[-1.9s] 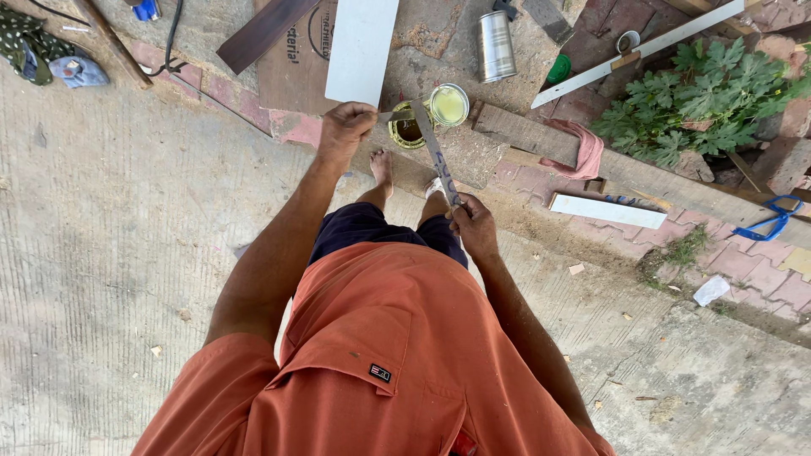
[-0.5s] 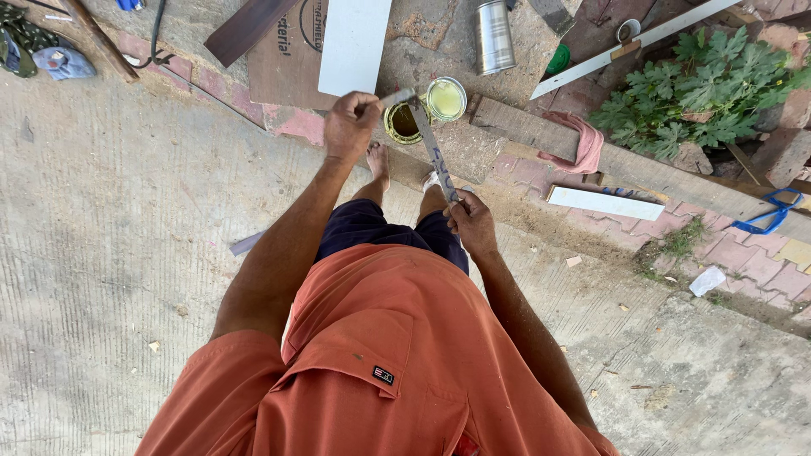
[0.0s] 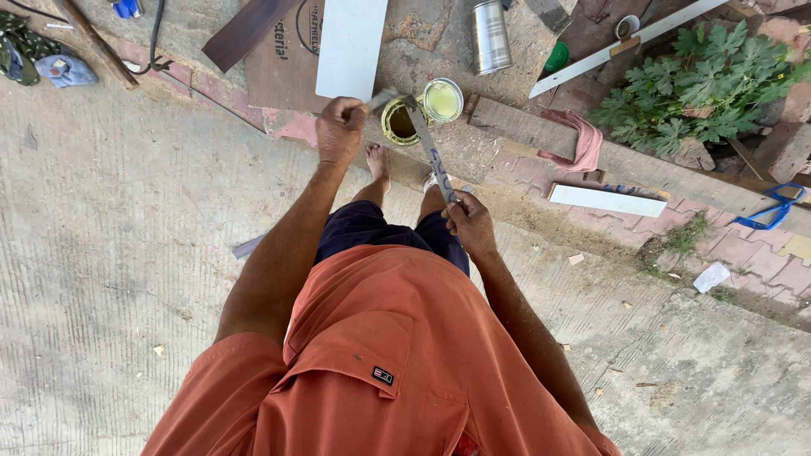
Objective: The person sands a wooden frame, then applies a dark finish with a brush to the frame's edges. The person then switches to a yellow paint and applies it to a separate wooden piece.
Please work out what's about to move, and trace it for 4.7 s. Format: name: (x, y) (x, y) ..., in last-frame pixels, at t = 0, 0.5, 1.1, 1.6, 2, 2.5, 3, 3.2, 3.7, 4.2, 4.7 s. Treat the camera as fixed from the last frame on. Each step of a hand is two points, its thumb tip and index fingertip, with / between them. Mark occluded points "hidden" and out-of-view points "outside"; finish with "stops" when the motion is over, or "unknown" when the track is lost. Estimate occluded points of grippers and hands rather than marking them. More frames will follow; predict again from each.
small flat metal spreader blade: (378, 101) (395, 116) (397, 123) (399, 128) (400, 133) (406, 155) (406, 131) (413, 156) (405, 133) (404, 129) (404, 124)
left hand: (361, 106)/(362, 106) (380, 117)/(384, 113) (381, 129)/(383, 131) (374, 129)/(373, 125) (381, 144)/(387, 135) (399, 163)/(396, 163) (392, 139)/(393, 134) (401, 160)/(403, 155) (387, 138)/(391, 136) stops
right hand: (452, 203)/(449, 194) (445, 210)/(441, 204) (446, 212)/(441, 207) (446, 214)/(441, 208) (446, 215)/(441, 208) (445, 216)/(441, 208) (446, 219)/(443, 205) stops

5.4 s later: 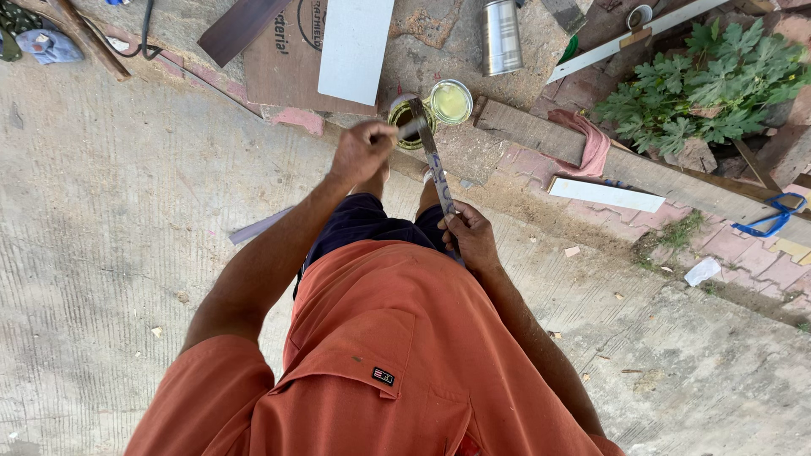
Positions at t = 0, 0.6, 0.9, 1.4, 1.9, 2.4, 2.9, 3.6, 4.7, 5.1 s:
long dark laminate strip: (440, 177) (438, 177) (439, 176) (445, 172) (449, 164) (444, 165) (442, 169) stops
small flat metal spreader blade: (408, 129) (408, 153) (392, 128) (392, 124) (392, 120) (374, 124) (412, 143) (420, 159) (408, 143) (410, 126)
left hand: (395, 135)/(397, 132) (398, 155)/(402, 155) (371, 126)/(379, 125) (403, 118)/(405, 121) (385, 112)/(384, 114) (354, 121)/(353, 118) (397, 132)/(398, 133) (405, 175)/(411, 167) (396, 146)/(398, 145) (403, 134)/(401, 141)
right hand: (450, 215)/(445, 205) (449, 216)/(446, 205) (451, 215)/(446, 204) (457, 212)/(452, 202) (461, 204)/(457, 193) (453, 204)/(449, 190) (449, 205)/(447, 191) (449, 204)/(447, 192) stops

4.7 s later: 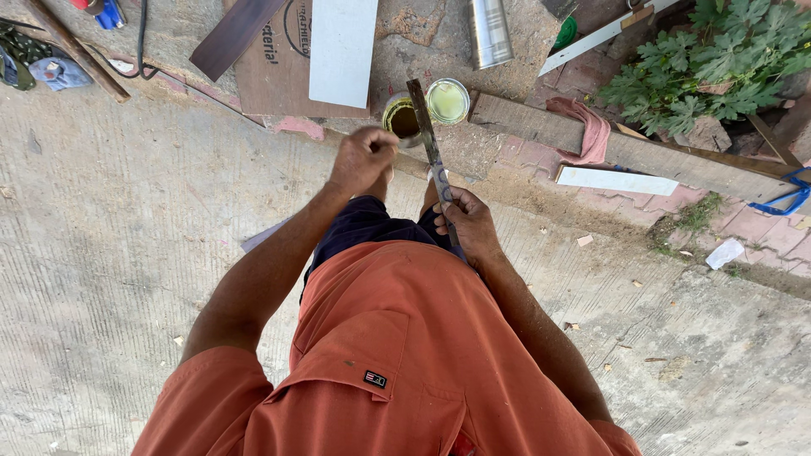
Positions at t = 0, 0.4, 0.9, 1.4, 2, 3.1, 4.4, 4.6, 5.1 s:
long dark laminate strip: (438, 167) (437, 170) (438, 167) (438, 166) (435, 165) (437, 161) (435, 158) (436, 160) (472, 107)
small flat metal spreader blade: (404, 142) (406, 124) (415, 138) (418, 146) (414, 178) (419, 174) (426, 191) hidden hidden
left hand: (392, 145)/(395, 144) (399, 133)/(397, 140) (399, 149)/(403, 143) (402, 160)/(408, 150) (398, 185)/(404, 176) (406, 178)/(410, 175) (414, 194)/(416, 194) (388, 149)/(388, 149) (391, 115)/(392, 114)
right hand: (446, 202)/(442, 192) (444, 205)/(442, 193) (445, 203)/(443, 190) (445, 211)/(451, 183) (445, 208)/(455, 182) (447, 217)/(461, 184) (447, 212)/(465, 178) (449, 211)/(464, 177) (480, 179)/(495, 140)

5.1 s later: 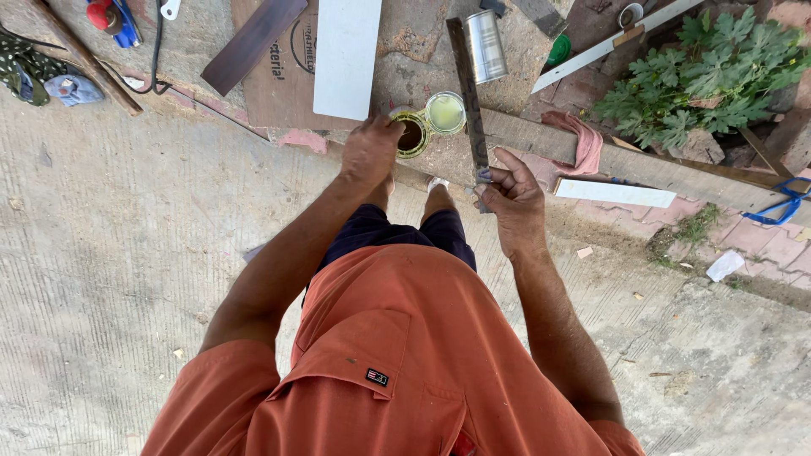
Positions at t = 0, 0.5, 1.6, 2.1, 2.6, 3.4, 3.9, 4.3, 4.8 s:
long dark laminate strip: (474, 120) (484, 124) (437, 111) (433, 111) (430, 117) (428, 119) (422, 123) (424, 123) (420, 128)
small flat metal spreader blade: hidden hidden (365, 140) (391, 138) (415, 150) (416, 153) (421, 158) (428, 173) (420, 167)
left hand: (395, 128)/(396, 127) (403, 135)/(400, 134) (348, 144)/(350, 141) (374, 148)/(375, 144) (396, 159)/(399, 151) (407, 160)/(405, 161) (403, 166)/(408, 157) (412, 173)/(417, 168) (403, 176)/(406, 167)
right hand: (482, 190)/(497, 152) (488, 195)/(502, 167) (451, 184)/(456, 157) (446, 180)/(451, 157) (446, 178)/(456, 153) (447, 180)/(458, 155) (442, 185)/(454, 158) (445, 186)/(457, 160) (448, 174)/(449, 157)

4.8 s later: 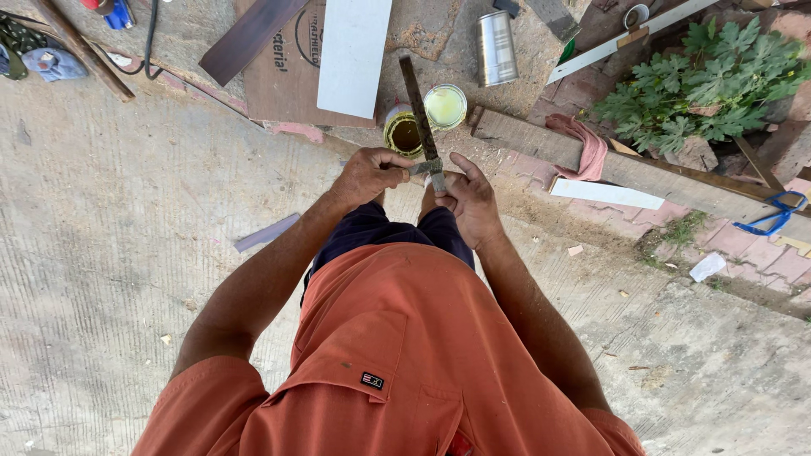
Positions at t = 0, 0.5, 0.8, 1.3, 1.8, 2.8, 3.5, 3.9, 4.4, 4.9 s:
long dark laminate strip: (424, 128) (408, 125) (405, 125) (415, 129) (421, 126) (418, 102) outside outside (368, 5) (370, 20)
small flat metal spreader blade: (423, 167) (411, 172) (404, 177) (403, 202) (408, 202) (404, 181) (335, 186) (337, 190) (334, 171) (329, 169)
left hand: (405, 177)/(409, 167) (391, 176)/(395, 168) (385, 181)/(389, 172) (384, 201)/(389, 192) (392, 201)/(397, 194) (382, 185)/(385, 179) (319, 194)/(324, 190) (323, 198)/(326, 194) (319, 180)/(323, 178) (315, 179)/(318, 177)
right hand: (452, 177)/(452, 158) (440, 136)/(402, 151) (423, 141)/(402, 154) (433, 143)/(411, 153) (439, 143)/(416, 153) (442, 131)/(419, 142) (354, 17)/(332, 25) (389, 30)/(372, 26) (363, 76)/(393, 68) (367, 103)/(366, 87)

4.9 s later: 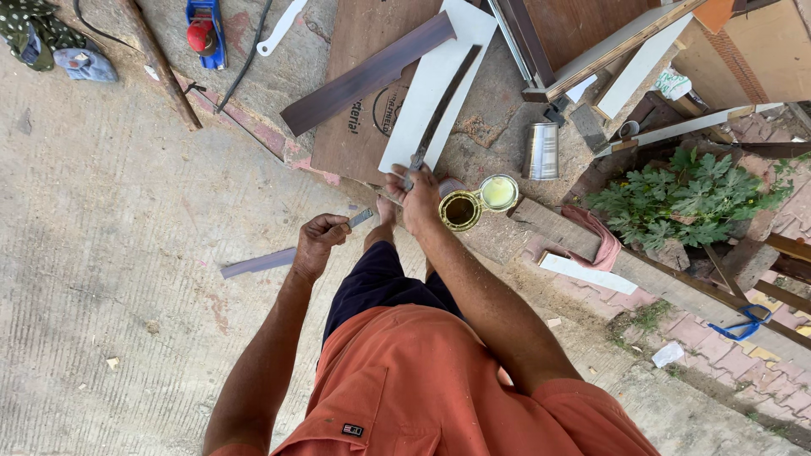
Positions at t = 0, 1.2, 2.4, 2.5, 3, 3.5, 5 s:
long dark laminate strip: (441, 109) (417, 138) stops
small flat metal spreader blade: (360, 218) (346, 225) hidden hidden (484, 194) (458, 188) hidden
open glue can with attached lid: (459, 208) (459, 208) (476, 201) (483, 204) (553, 197) (570, 177) (583, 180)
left hand: (345, 225)/(348, 224) (332, 234)/(334, 227) (420, 201)/(420, 201) (429, 206)/(430, 203) (475, 175)/(477, 170) (459, 165)/(454, 162) outside
right hand: (410, 168)/(409, 153) (385, 228)/(389, 209) (410, 219)/(445, 178) (423, 225)/(458, 180) (477, 215)/(521, 177) (487, 195)/(532, 167) (506, 194)/(549, 199)

